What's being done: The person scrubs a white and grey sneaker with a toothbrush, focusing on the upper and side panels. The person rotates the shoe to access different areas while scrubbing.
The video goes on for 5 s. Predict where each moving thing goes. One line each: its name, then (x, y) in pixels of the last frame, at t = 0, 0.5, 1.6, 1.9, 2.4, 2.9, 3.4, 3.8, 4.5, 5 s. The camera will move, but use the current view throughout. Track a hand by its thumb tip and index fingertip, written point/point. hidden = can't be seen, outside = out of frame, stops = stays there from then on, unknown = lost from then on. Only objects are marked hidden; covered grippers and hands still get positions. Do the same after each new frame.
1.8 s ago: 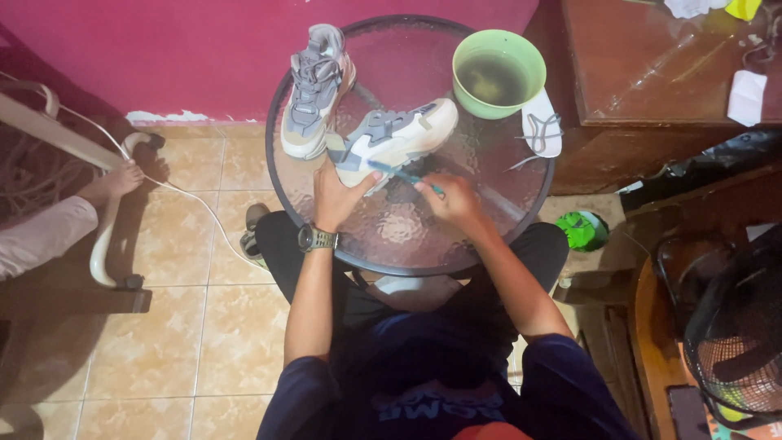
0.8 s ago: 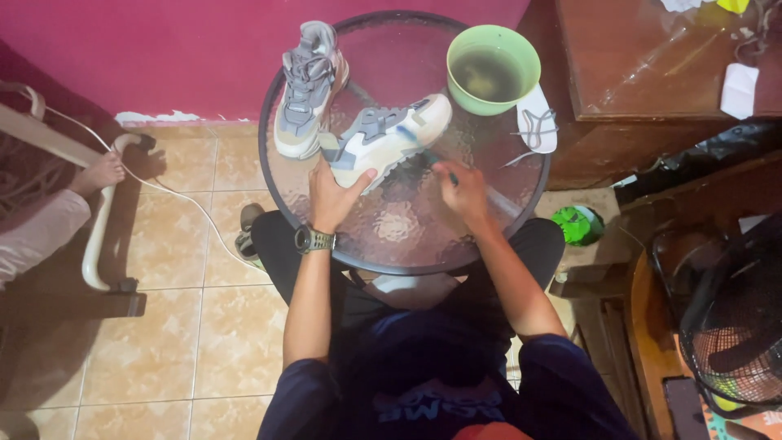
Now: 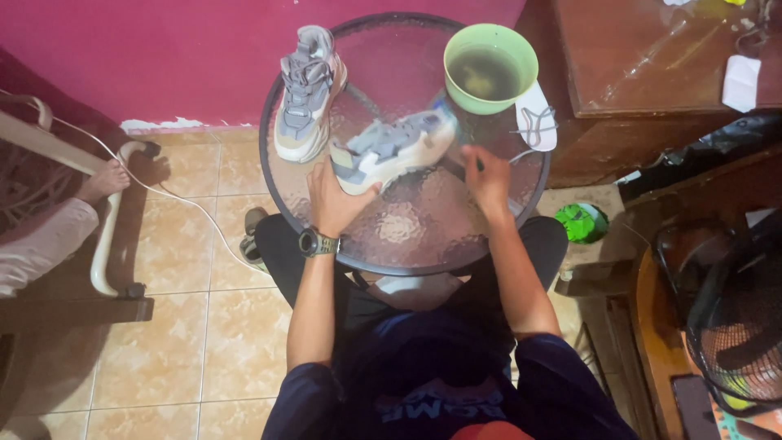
white and grey sneaker: (393, 148) (401, 154) (416, 156) (417, 152) (412, 152) (408, 156) (407, 154) (408, 158) (411, 154) (403, 150)
blue toothbrush: (459, 136) (439, 149) (463, 143) (445, 161) (425, 169) (392, 191) (401, 185) (423, 165) (477, 148) (488, 157)
left hand: (379, 190)/(342, 156) (382, 196)/(358, 157) (383, 197)/(393, 166) (382, 191)/(396, 169) (382, 189)/(376, 173) (379, 186)/(384, 177) (374, 186)/(363, 175) (378, 184)/(370, 172) (372, 180)/(382, 159) (384, 186)/(354, 148)
right hand: (467, 152)/(462, 153) (449, 162)/(448, 166) (474, 165)/(478, 168) (458, 179)/(471, 178) (438, 191)/(456, 196) (399, 203)/(416, 211) (406, 190)/(417, 196) (438, 182)/(455, 194) (488, 168)/(483, 178) (496, 177)/(493, 175)

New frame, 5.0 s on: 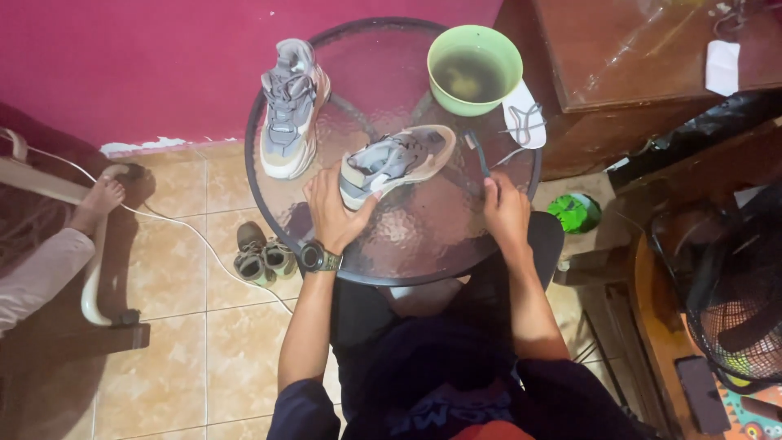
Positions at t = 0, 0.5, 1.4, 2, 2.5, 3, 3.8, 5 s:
white and grey sneaker: (396, 160) (392, 157) (382, 149) (378, 150) (378, 152) (377, 148) stops
blue toothbrush: (481, 160) (461, 163) (401, 177) (393, 186) (377, 208) (381, 204) (401, 178) (435, 144)
left hand: (379, 198)/(346, 163) (376, 193)/(337, 160) (358, 176)/(328, 153) (338, 169)/(325, 154) (331, 167)/(329, 154) (329, 167)/(327, 160) (349, 169)/(328, 165) (347, 167)/(330, 163)
right hand: (490, 180)/(487, 178) (462, 183)/(463, 180) (424, 199)/(417, 191) (412, 202)/(408, 200) (402, 222)/(392, 214) (407, 220)/(401, 214) (417, 199)/(415, 191) (451, 168)/(449, 160)

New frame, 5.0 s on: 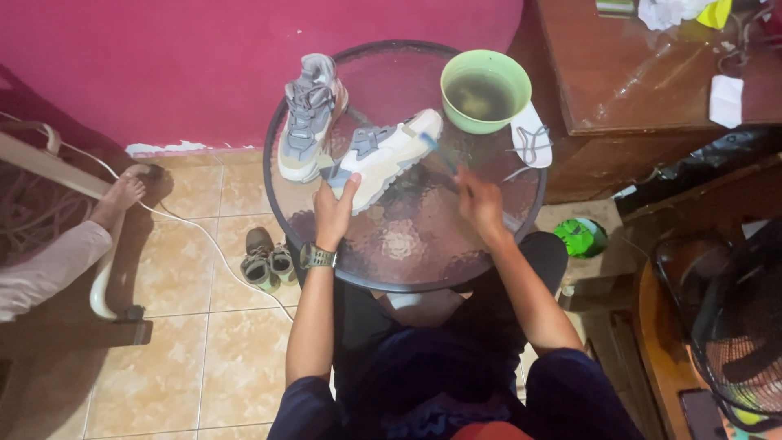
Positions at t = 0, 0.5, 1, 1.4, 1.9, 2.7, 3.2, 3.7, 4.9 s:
blue toothbrush: (444, 158) (459, 146) (457, 146) (450, 155) (451, 150) (392, 198) (402, 180) (385, 189) (402, 184)
left hand: (358, 172)/(342, 169) (357, 177)/(338, 167) (355, 178)/(336, 162) (359, 182)/(340, 166) (359, 179)/(340, 165) (355, 172)/(343, 164) (341, 176)/(344, 188) (341, 178)/(343, 194) (338, 171)/(344, 180)
right hand: (457, 182)/(456, 174) (467, 166)/(465, 154) (468, 166)/(464, 158) (459, 176)/(458, 169) (464, 174)/(461, 164) (419, 211)/(410, 203) (415, 195)/(413, 187) (405, 204)/(402, 200) (421, 201)/(420, 192)

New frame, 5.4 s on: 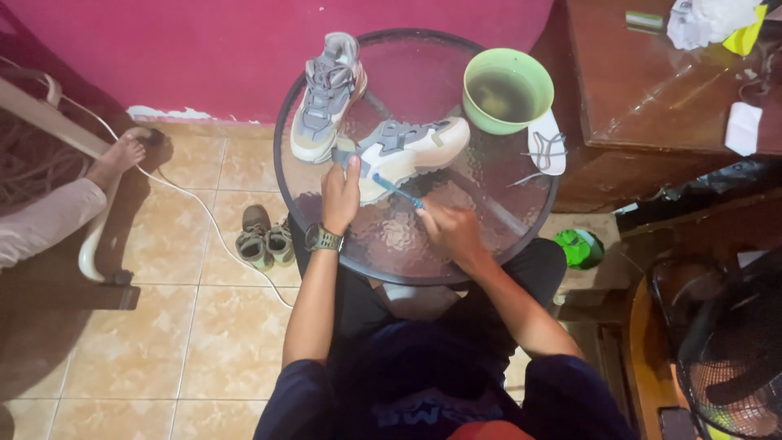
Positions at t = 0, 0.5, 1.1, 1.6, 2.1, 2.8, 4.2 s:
blue toothbrush: (403, 194) (408, 184) (414, 187) (403, 200) (414, 192) (418, 186) (406, 191)

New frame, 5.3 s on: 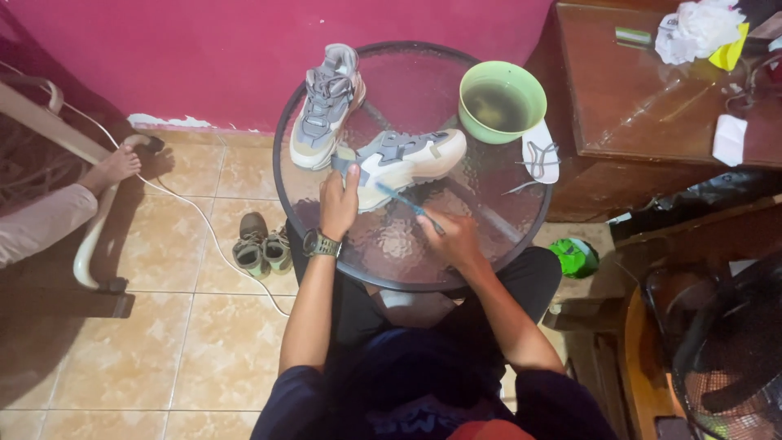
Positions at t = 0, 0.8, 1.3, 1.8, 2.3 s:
blue toothbrush: (408, 204) (421, 190) (426, 196) (428, 208) (410, 206)
right hand: (422, 220)/(422, 211) (432, 211)/(435, 205) (431, 215)/(436, 208) (428, 231)/(428, 225) (420, 237)/(414, 231)

